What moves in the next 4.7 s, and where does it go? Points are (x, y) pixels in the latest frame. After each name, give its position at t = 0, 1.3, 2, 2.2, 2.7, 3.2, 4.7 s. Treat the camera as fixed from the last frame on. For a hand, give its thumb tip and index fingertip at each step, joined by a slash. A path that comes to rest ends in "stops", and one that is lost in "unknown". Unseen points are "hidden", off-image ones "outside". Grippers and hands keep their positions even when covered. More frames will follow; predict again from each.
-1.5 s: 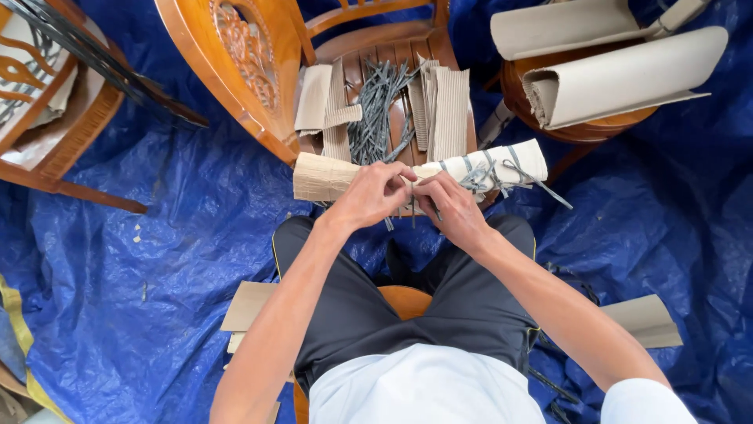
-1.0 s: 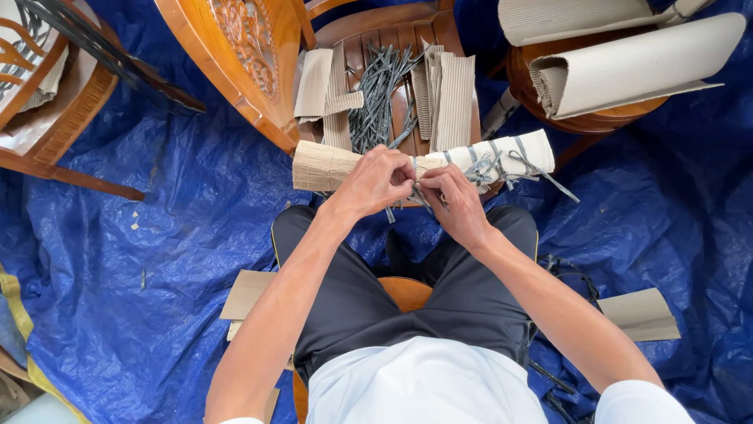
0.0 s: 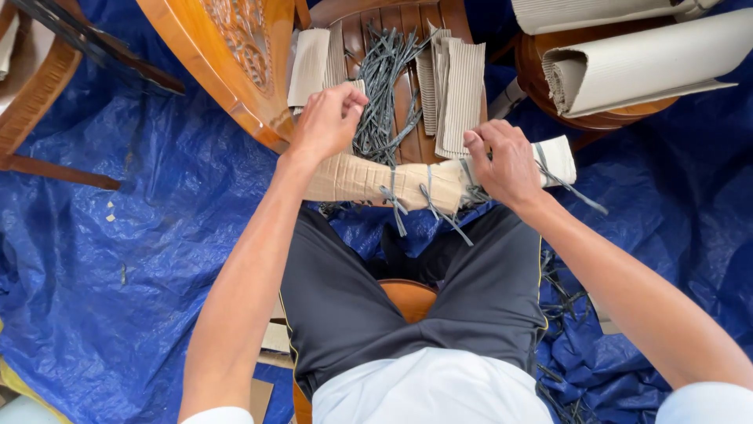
gray plastic tie string: hidden (383, 83) outside (391, 20) (399, 217) (476, 263) (363, 214)
left hand: (358, 110)/(367, 105) (379, 109)/(381, 96) (394, 35)/(392, 27) (375, 77)/(381, 69) (368, 232)/(376, 224) (385, 240)/(388, 230) (383, 157)/(380, 161)
right hand: (469, 136)/(477, 141) (476, 148)/(482, 155) (476, 139)/(483, 147) (481, 135)/(486, 143) (478, 210)/(472, 191) (446, 264)/(431, 267) (372, 189)/(377, 188)

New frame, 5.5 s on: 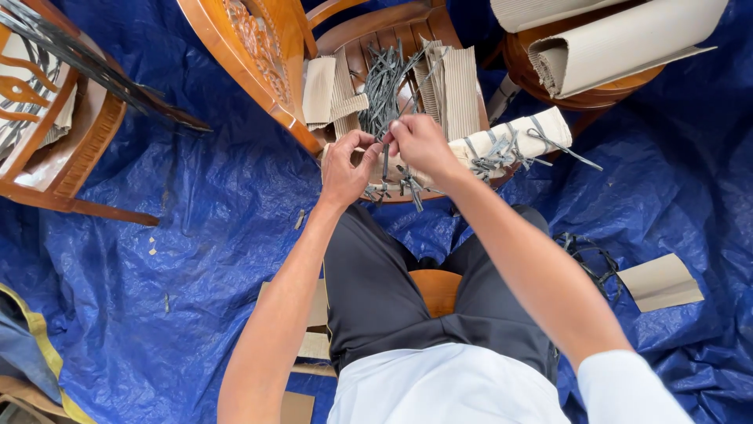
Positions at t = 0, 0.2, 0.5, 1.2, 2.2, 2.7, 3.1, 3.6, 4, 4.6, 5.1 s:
gray plastic tie string: (385, 158) (386, 145) (385, 147) (379, 186) (381, 178) (383, 171) (386, 176) (390, 173) (395, 172) (391, 167) (390, 176)
left hand: (380, 144)/(374, 145) (383, 147)/(379, 146) (384, 146)/(376, 148) (382, 139)/(374, 142) (377, 165)/(377, 161) (381, 184)/(381, 182) (382, 184)/(382, 182) (381, 201)/(381, 194) (385, 182)/(385, 188) (391, 171)/(377, 166) (391, 180)/(381, 172)
right hand: (395, 119)/(389, 137) (382, 113)/(387, 129) (384, 112)/(394, 119) (373, 188)/(371, 179) (381, 209)/(380, 210) (388, 211)/(385, 200) (398, 175)/(389, 162) (394, 162)/(390, 154) (392, 164)/(391, 161) (391, 167)/(396, 170) (391, 168)/(399, 175)

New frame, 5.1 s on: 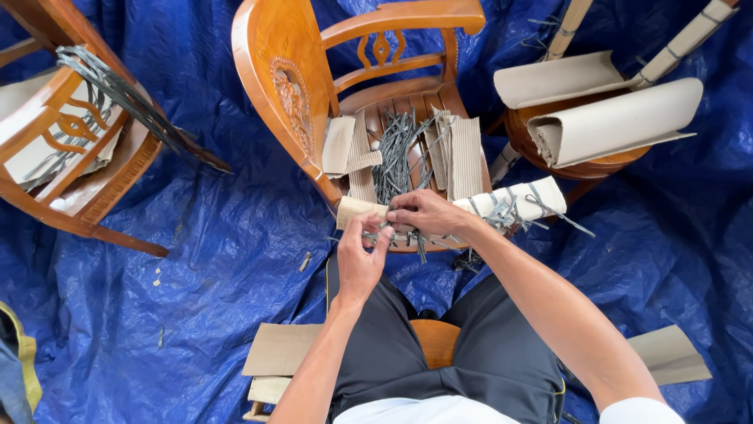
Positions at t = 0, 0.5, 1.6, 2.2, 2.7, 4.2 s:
left hand: (388, 226)/(379, 218) (385, 227)/(379, 227) (391, 230)/(386, 233) (390, 229)/(389, 235) (386, 229)/(388, 234) (375, 175)/(369, 185)
right hand: (388, 215)/(396, 222) (387, 213)/(391, 218) (401, 237)/(394, 228) (401, 239)/(394, 227) (402, 240)/(395, 229) (418, 167)/(414, 169)

